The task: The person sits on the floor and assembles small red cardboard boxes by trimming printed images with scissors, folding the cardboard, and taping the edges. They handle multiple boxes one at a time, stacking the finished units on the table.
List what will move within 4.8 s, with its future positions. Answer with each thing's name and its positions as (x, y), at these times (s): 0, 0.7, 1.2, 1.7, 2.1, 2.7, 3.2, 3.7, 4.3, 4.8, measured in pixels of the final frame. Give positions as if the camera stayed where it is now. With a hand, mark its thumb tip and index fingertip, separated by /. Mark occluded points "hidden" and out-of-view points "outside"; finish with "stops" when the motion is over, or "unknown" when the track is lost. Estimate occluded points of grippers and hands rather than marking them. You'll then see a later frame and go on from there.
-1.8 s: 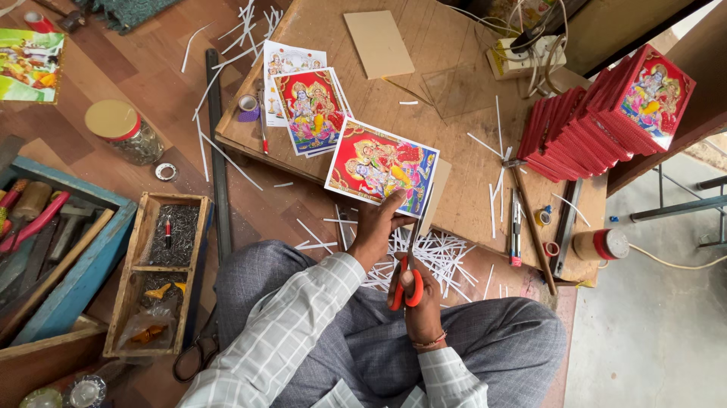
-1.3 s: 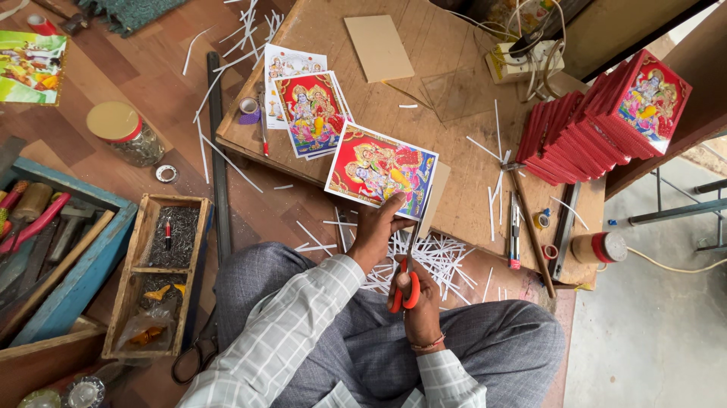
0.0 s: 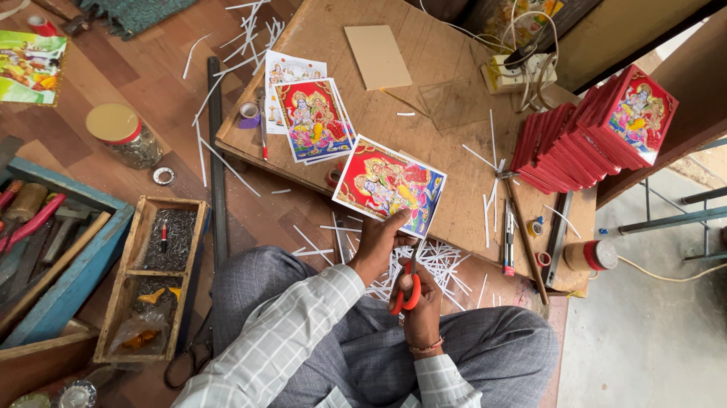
red deity picture print: (390, 187) (392, 190) (394, 189) (405, 198) (404, 200) (428, 212) (426, 200) (403, 171) (405, 176) (404, 178)
orange-handled scissors: (411, 266) (414, 266) (416, 267) (428, 261) (425, 263) (492, 245) (464, 252) (409, 273) stops
left hand: (406, 212)/(410, 212) (409, 215)/(412, 214) (411, 215)/(413, 219) (418, 228)/(420, 233) (417, 229)/(419, 232) (417, 244)/(423, 238) (427, 230)/(429, 218) (402, 202)/(401, 192) stops
right hand: (405, 276)/(398, 263) (406, 274)/(403, 261) (405, 274)/(403, 261) (423, 265)/(412, 260) (417, 267)/(409, 258) (469, 255)/(475, 243) (440, 258)/(446, 249) (401, 291)/(390, 277) (395, 287)/(390, 273) (389, 288)/(390, 274)

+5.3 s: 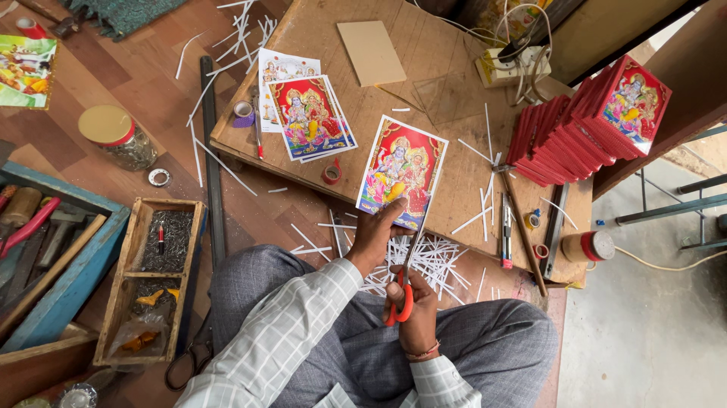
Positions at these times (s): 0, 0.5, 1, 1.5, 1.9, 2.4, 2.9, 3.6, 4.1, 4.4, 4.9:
red deity picture print: (402, 172) (414, 183) (415, 185) (425, 195) (428, 198) (430, 199) (439, 205) (442, 209) (433, 219) (433, 194) (376, 165)
orange-handled scissors: (406, 272) (417, 269) (417, 269) (428, 263) (431, 265) (432, 266) (445, 260) (450, 258) (509, 240) (493, 241) (406, 265)
left hand: (403, 201)/(402, 192) (411, 213)/(413, 208) (411, 213)/(413, 206) (419, 224)/(420, 223) (421, 227)/(423, 223) (422, 229)/(424, 229) (428, 237)/(431, 238) (431, 242)/(432, 234) (413, 236)/(422, 225) (432, 227)/(434, 238) (393, 191)/(394, 186)
right hand: (390, 284)/(389, 270) (402, 276)/(400, 265) (399, 274)/(399, 267) (412, 269)/(409, 263) (416, 266)/(410, 259) (416, 266)/(414, 260) (428, 260)/(424, 261) (434, 257)/(430, 260) (484, 242)/(492, 232) (467, 237)/(479, 232) (392, 284)/(389, 269)

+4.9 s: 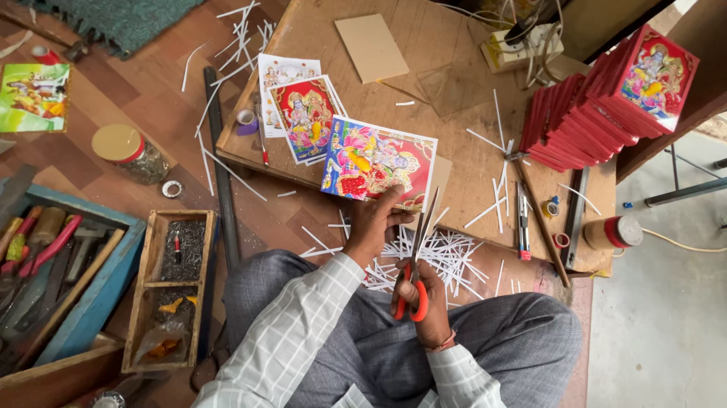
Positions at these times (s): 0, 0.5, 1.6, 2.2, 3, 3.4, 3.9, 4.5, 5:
red deity picture print: (379, 163) (388, 171) (389, 172) (405, 183) (413, 187) (419, 191) (448, 199) (398, 156) (399, 156)
orange-handled scissors: (415, 264) (418, 265) (417, 266) (430, 262) (438, 257) (443, 258) (494, 243) (417, 256) (410, 259)
left hand: (397, 189)/(399, 183) (405, 197)/(408, 192) (405, 198)/(407, 194) (417, 211)/(421, 207) (423, 217)/(429, 218) (427, 222)/(430, 224) (424, 206)/(422, 217) (396, 187)/(394, 181) (398, 189)/(395, 178)
right hand: (401, 284)/(399, 268) (398, 275)/(401, 265) (393, 277)/(400, 268) (411, 265)/(412, 261) (418, 260)/(420, 255) (420, 259)/(422, 250) (463, 248)/(475, 239) (406, 273)/(400, 263) (392, 272)/(393, 264)

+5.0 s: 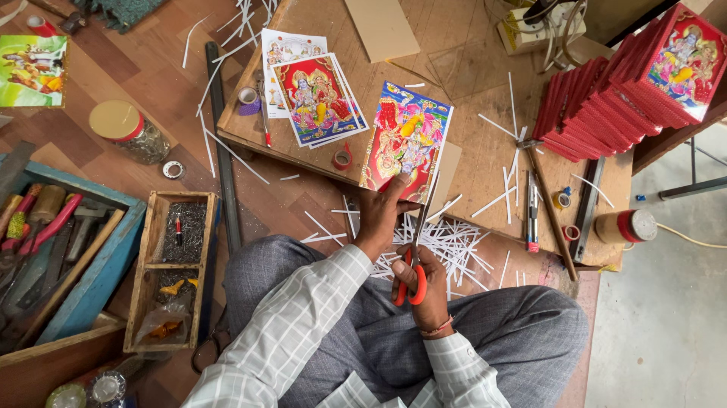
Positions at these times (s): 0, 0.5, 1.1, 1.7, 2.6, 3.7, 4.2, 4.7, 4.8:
red deity picture print: (407, 142) (408, 144) (415, 147) (429, 158) (445, 175) (458, 188) (412, 148) (398, 122) (402, 121)
orange-handled scissors: (415, 249) (415, 252) (417, 249) (432, 244) (450, 243) (472, 237) (478, 235) (497, 190) (501, 186)
left hand: (405, 176)/(402, 164) (405, 178)/(401, 165) (410, 180)/(413, 178) (422, 194)/(424, 185) (432, 207)/(437, 203) (441, 221)/(440, 219) (407, 186)/(407, 195) (386, 166)/(383, 167) (388, 163)/(383, 170)
right hand: (396, 262)/(397, 254) (393, 262)/(398, 254) (394, 260)/(399, 252) (406, 250)/(410, 249) (425, 241)/(424, 242) (452, 234)/(446, 236) (457, 232)/(460, 238) (494, 208)/(500, 187) (469, 205)/(466, 176)

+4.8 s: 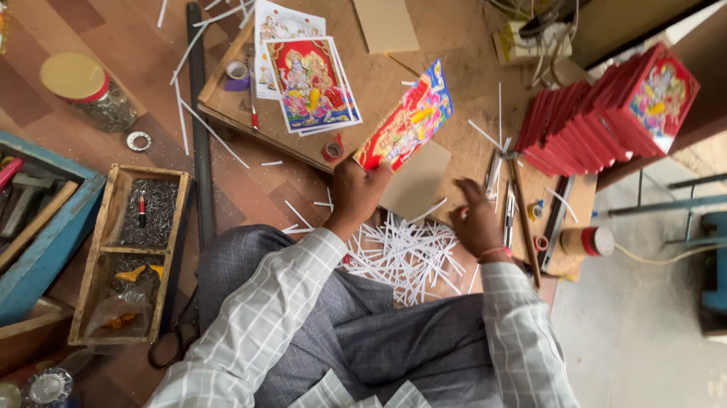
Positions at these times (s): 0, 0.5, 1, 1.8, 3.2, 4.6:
red deity picture print: (404, 120) (425, 176) (420, 176) (420, 174) (417, 163) (414, 175)
tan cardboard backing: (416, 181) (416, 181) (416, 181) (428, 170) (419, 150) (419, 171)
clear glass pane: (468, 74) (468, 74) (468, 74) (468, 74) (469, 75) (418, 174)
left hand: (387, 162)/(379, 168) (401, 184)/(405, 170) (405, 209)/(396, 161) (385, 201)/(396, 173) (398, 168)/(394, 147) (384, 185)/(378, 158)
right hand: (456, 210)/(456, 181) (469, 219)/(491, 191) (430, 189)/(436, 197) (412, 225)/(428, 188) (439, 110)/(492, 107) (429, 208)/(432, 210)

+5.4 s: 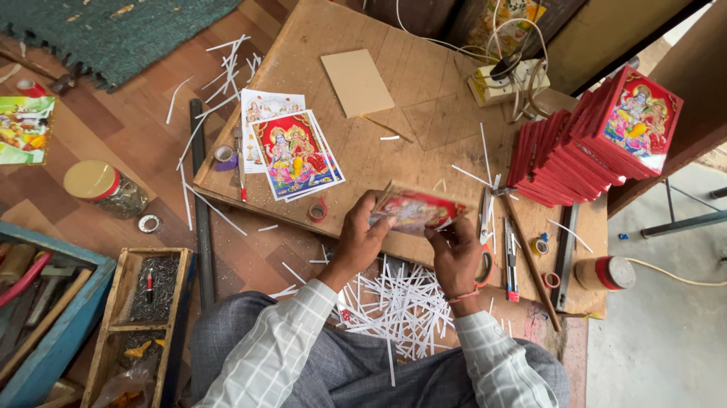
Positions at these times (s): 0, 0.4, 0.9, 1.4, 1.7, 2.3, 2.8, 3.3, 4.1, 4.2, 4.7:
red deity picture print: (418, 212) (408, 222) (409, 222) (408, 222) (408, 222) (407, 224) (409, 215) (392, 228) (393, 227) (392, 226) (394, 234)
orange-handled scissors: (484, 236) (484, 236) (484, 236) (484, 236) (484, 236) (484, 236) (484, 236) (484, 236) (503, 239) stops
tan cardboard backing: (420, 205) (409, 216) (410, 216) (410, 216) (410, 216) (409, 218) (409, 217) (392, 231) (393, 229) (392, 229) (394, 237)
clear glass pane: (418, 213) (407, 222) (411, 223) (410, 222) (409, 222) (409, 225) (413, 216) (395, 232) (393, 233) (392, 232) (394, 241)
left hand: (390, 219)/(390, 199) (397, 227)/(387, 204) (400, 225)/(389, 208) (404, 228)/(386, 207) (402, 227)/(386, 214) (399, 228)/(386, 209) (388, 241)/(363, 202) (366, 260)/(359, 237) (367, 258)/(361, 242) (366, 256)/(362, 242) (360, 256)/(359, 246)
right hand: (427, 233)/(438, 221) (411, 236)/(423, 215) (411, 234)/(425, 211) (406, 240)/(456, 203) (418, 236)/(446, 206) (420, 233)/(431, 214) (444, 223)/(439, 226) (421, 240)/(432, 245) (452, 257)/(462, 233) (425, 259)/(435, 233) (414, 270)/(424, 249)

